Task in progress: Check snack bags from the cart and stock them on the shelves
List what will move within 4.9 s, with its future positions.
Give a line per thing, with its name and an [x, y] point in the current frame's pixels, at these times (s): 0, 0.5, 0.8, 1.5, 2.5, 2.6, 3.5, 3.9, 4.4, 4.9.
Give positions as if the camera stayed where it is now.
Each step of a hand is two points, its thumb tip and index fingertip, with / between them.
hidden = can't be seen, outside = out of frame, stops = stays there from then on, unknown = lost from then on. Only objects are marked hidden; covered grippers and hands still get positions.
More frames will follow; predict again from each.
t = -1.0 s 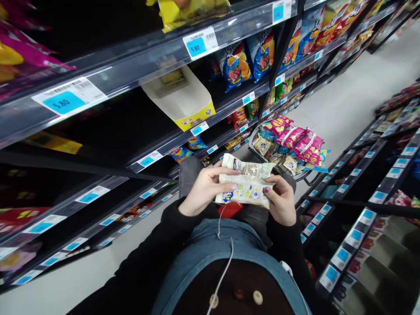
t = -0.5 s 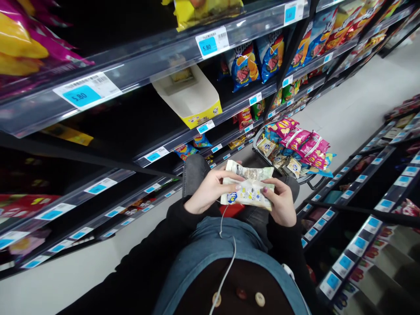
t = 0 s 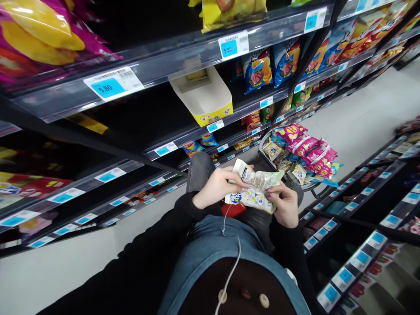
pale cream snack bag: [255, 186] [253, 185] [254, 187] [255, 184] [262, 180] [260, 182] [260, 183] [265, 187] stops
left hand: [247, 191]/[248, 190] [245, 188]/[251, 188] [248, 189]/[251, 190] [246, 186]/[245, 168] [252, 188]/[247, 159] [250, 186]/[251, 169] [249, 176]/[246, 179] [255, 180]/[251, 181] [260, 183]/[252, 188] [259, 181]/[245, 180]
right hand: [265, 194]/[267, 193] [264, 193]/[263, 193] [267, 197]/[264, 194] [266, 195]/[269, 194] [276, 185]/[286, 172] [271, 193]/[276, 180] [284, 187]/[280, 186] [293, 189]/[287, 190] [289, 192]/[282, 192] [293, 190]/[291, 198]

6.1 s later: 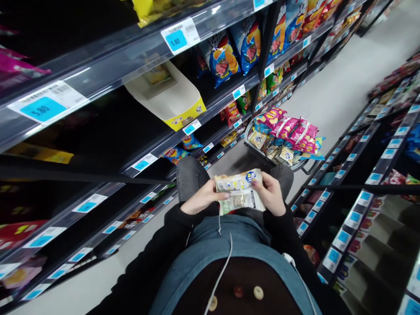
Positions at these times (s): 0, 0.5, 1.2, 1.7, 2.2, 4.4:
pale cream snack bag: [240, 191] [240, 190] [238, 187] [241, 179] [241, 178] hidden
left hand: [232, 196]/[236, 184] [237, 194]/[237, 183] [227, 183]/[226, 189] [225, 181]/[225, 176] [227, 177]/[224, 176] [223, 180]/[224, 180]
right hand: [252, 181]/[251, 184] [253, 186]/[249, 190] [252, 186]/[251, 191] [258, 184]/[258, 182] [257, 183]/[261, 185] [295, 153]/[298, 156]

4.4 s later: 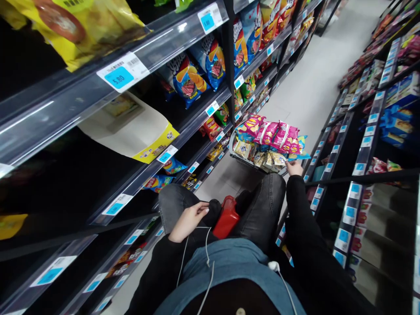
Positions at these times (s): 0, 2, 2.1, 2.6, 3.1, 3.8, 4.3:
left hand: [210, 209]/[211, 206] [264, 156]/[258, 155] [265, 155]/[257, 152] [266, 158]/[259, 154] [260, 164]/[258, 161] [275, 164]/[278, 161] [253, 148]/[251, 143]
right hand: [282, 159]/[285, 160] [268, 159]/[270, 159] [268, 158]/[271, 158] [266, 159]/[269, 161] [280, 164]/[281, 165] [282, 163]/[287, 163] [282, 166]/[282, 165]

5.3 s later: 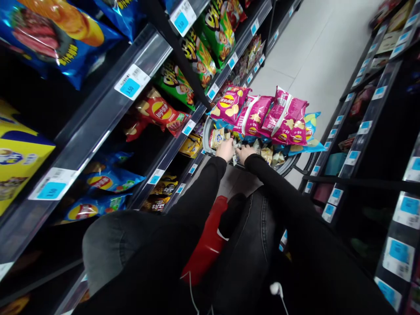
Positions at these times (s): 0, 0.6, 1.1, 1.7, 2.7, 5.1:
left hand: [232, 148]/[235, 144] [241, 147]/[242, 144] [245, 150]/[243, 136] [3, 200]/outside unknown
right hand: [240, 155]/[238, 152] [252, 151]/[253, 150] [249, 149]/[249, 148] [234, 192]/[237, 193] [247, 191]/[248, 189] [241, 193]/[244, 198]

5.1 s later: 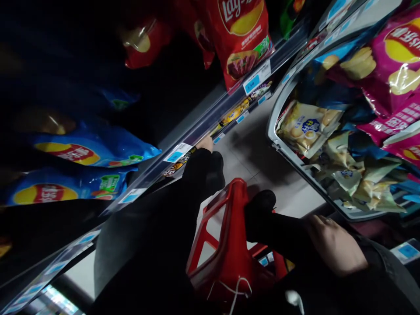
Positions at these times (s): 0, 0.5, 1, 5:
right hand: [309, 224]/[309, 231] [310, 226]/[306, 230] [282, 208]/[281, 206] outside

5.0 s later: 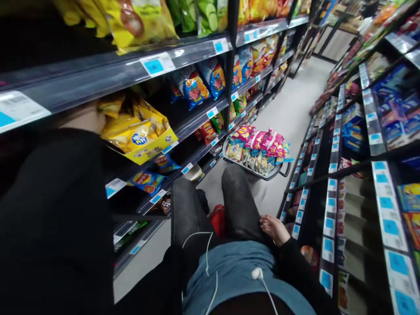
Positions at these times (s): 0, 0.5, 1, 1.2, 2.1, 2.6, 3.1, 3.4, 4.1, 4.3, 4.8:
yellow snack bag: hidden hidden [42, 314] outside [208, 171] [223, 198] [215, 224] [217, 218] [218, 211] [220, 211] [222, 209]
right hand: [263, 217]/[261, 217] [263, 227]/[262, 228] [269, 189]/[268, 187] [241, 186]/[241, 182] [225, 167]/[221, 166] [237, 188]/[236, 192] [223, 213]/[223, 218] [224, 206]/[226, 211] [224, 201]/[229, 202] [224, 200]/[230, 202] [230, 199]/[234, 202]

